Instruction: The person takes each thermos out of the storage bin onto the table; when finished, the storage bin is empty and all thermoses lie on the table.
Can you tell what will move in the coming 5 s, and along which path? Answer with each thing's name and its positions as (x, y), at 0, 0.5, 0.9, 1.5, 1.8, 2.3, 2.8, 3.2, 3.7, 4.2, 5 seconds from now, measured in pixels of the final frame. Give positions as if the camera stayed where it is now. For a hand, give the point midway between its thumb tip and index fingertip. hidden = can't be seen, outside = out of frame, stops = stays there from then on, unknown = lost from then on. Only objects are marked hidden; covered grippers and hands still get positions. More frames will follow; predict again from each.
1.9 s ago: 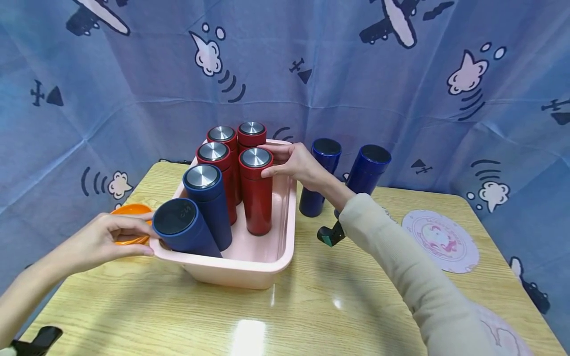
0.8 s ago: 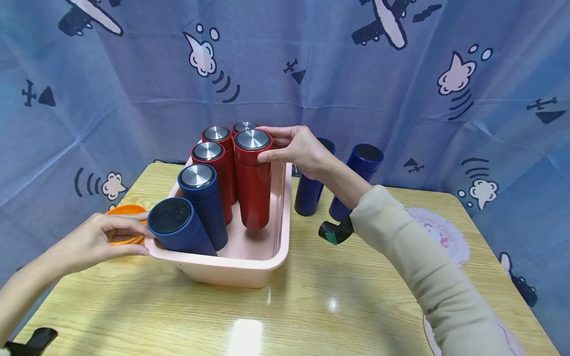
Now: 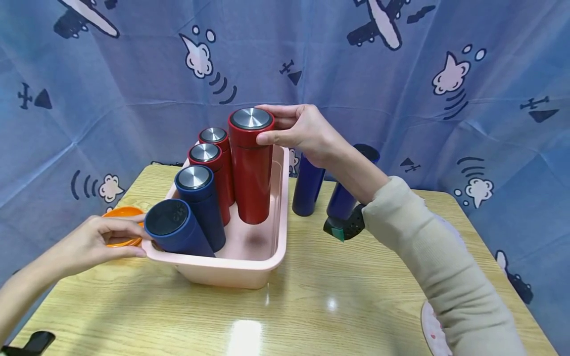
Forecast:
glossy red thermos with silver lid: (252, 168) (260, 154) (275, 146) (306, 137) (322, 142) (342, 155) (349, 174) (342, 189) (334, 204) (324, 207) (313, 207)
right hand: (266, 125) (277, 103) (297, 89) (335, 78) (354, 85) (374, 106) (378, 132) (368, 153) (356, 172) (345, 178) (333, 179)

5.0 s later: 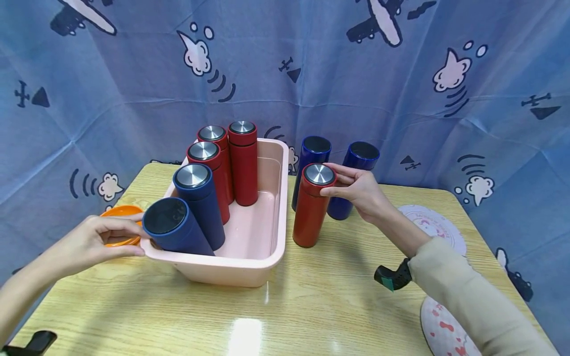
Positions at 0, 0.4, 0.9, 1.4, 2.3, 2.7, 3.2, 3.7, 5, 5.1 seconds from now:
glossy red thermos with silver lid: (312, 206) (312, 205) (314, 206) (314, 206) (329, 192) stops
right hand: (332, 178) (333, 179) (335, 179) (339, 178) (355, 145) (319, 120) (278, 100) (258, 103) (255, 129) (255, 130)

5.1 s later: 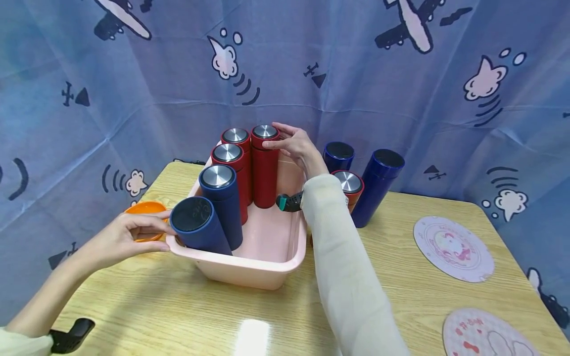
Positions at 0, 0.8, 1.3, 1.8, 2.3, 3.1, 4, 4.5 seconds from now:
matte red thermos with silver lid: (265, 166) (264, 167) (265, 167) (266, 168) (266, 170) (266, 171) (271, 178) (276, 178)
right hand: (278, 134) (277, 137) (277, 135) (277, 134) (277, 133) (280, 137) (284, 148) (289, 145)

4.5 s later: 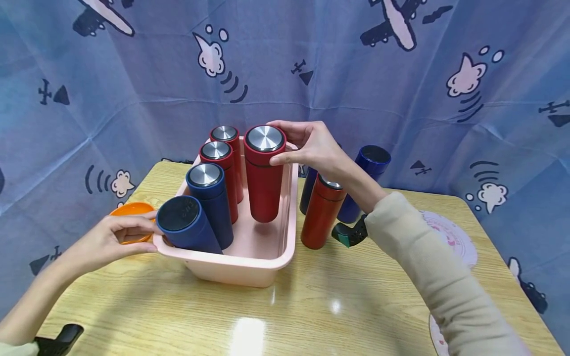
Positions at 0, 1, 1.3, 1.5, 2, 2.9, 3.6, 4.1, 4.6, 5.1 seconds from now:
matte red thermos with silver lid: (265, 175) (297, 144) (321, 145) (336, 153) (355, 190) (370, 223) (379, 225) (381, 214) (370, 211) (364, 210)
right hand: (277, 142) (326, 98) (363, 96) (381, 105) (395, 152) (401, 195) (413, 199) (411, 191) (398, 187) (392, 185)

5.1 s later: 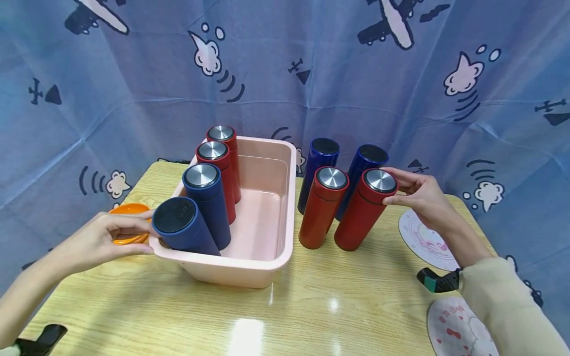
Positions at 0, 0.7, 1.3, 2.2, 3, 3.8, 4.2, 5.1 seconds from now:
right hand: (390, 185) (392, 184) (404, 184) (424, 194) (336, 210) (256, 215) (231, 214) (206, 212)

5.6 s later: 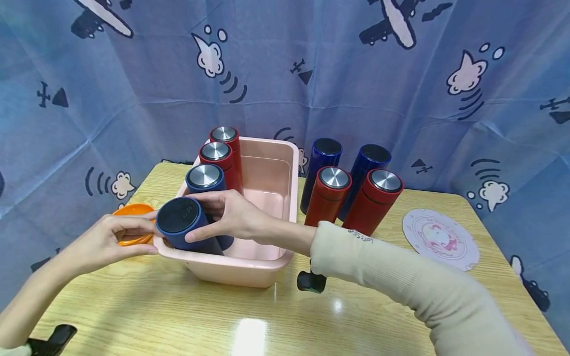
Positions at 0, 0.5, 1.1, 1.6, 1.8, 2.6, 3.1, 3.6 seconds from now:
matte blue thermos with black lid: (191, 230) (191, 231) (196, 229) (200, 227) (205, 227) (220, 226) (225, 221) (233, 209)
right hand: (197, 217) (195, 218) (202, 215) (207, 214) (210, 214) (225, 209) (230, 196) (241, 175)

